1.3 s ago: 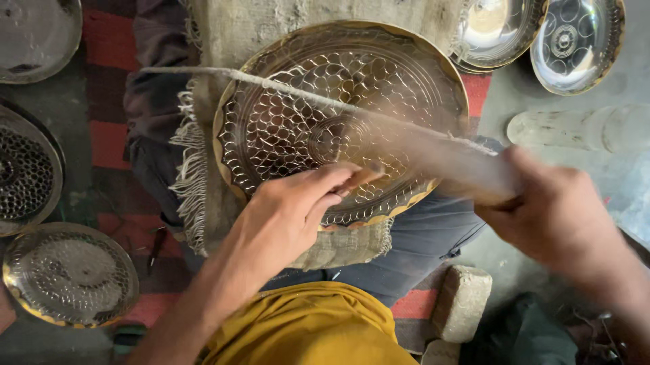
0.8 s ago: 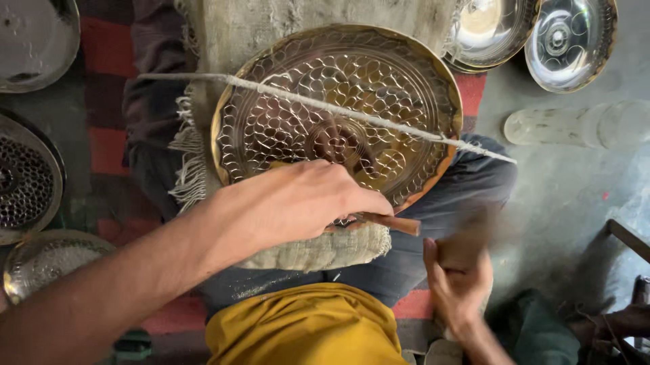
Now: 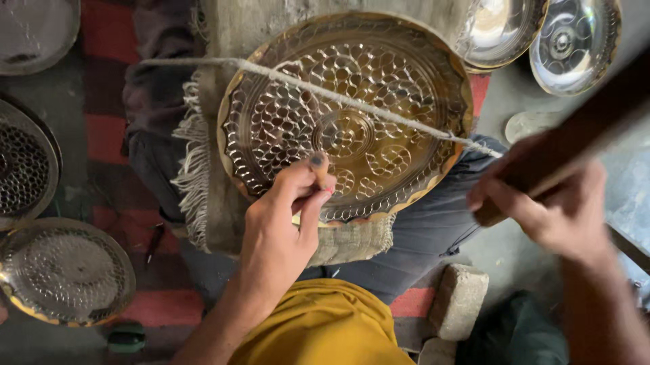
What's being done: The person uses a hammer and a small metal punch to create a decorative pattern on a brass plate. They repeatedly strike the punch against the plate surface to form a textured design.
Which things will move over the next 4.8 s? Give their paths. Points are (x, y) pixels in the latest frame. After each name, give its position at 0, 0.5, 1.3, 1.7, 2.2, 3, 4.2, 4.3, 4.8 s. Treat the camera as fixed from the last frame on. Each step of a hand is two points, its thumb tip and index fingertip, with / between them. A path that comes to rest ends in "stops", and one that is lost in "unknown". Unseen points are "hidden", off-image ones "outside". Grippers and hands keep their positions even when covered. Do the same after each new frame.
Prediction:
wooden mallet stick: (574, 127) (393, 131) (353, 128) (326, 126) (439, 167) (537, 195) (533, 80) (395, 108) (356, 136)
small metal punch: (321, 172) (325, 173) (302, 184) (310, 181) (374, 185) (293, 168) (308, 178) (308, 176) (302, 184)
left hand: (324, 187)/(321, 153) (325, 195)/(321, 165) (327, 196)/(303, 178) (326, 193)/(308, 172) (348, 202)/(380, 174) (294, 175)/(300, 151) (314, 195)/(306, 160) (314, 195)/(307, 160) (313, 197)/(297, 175)
right hand: (496, 186)/(501, 170) (476, 146)/(494, 118) (462, 133)/(456, 91) (463, 142)/(459, 107) (476, 190)/(499, 174) (445, 206)/(468, 205) (469, 160)/(475, 140) (473, 146)/(485, 108) (457, 131)/(448, 90)

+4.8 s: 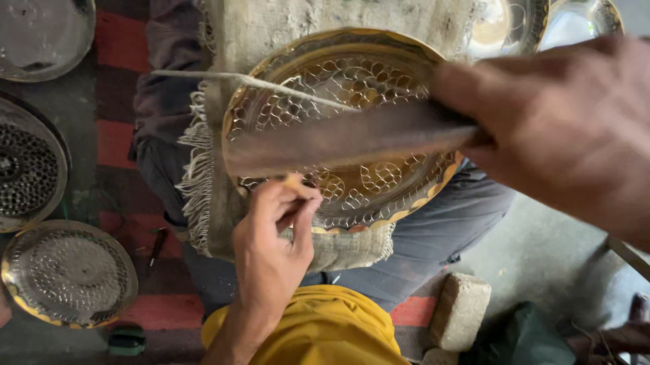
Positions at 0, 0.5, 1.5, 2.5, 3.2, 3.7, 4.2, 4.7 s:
wooden mallet stick: (355, 137) (327, 126) (448, 217) (574, 17) (353, 41) outside outside (436, 92)
small metal punch: (299, 188) (294, 190) (390, 216) (308, 156) (296, 154) (291, 167) (325, 165) (340, 158)
left hand: (311, 202)/(293, 178) (318, 202)/(298, 185) (338, 202)/(396, 201) (317, 177)/(306, 127) (319, 180)/(297, 152) (324, 182)/(291, 158) (336, 186)/(325, 150) (337, 183)/(336, 147)
right hand: (463, 132)/(452, 89) (429, 124)/(417, 74) (450, 233)/(466, 239) (534, 142)/(549, 110) (522, 86)/(513, 29) (467, 60)/outside (551, 106)/(604, 43) (519, 134)/(551, 92)

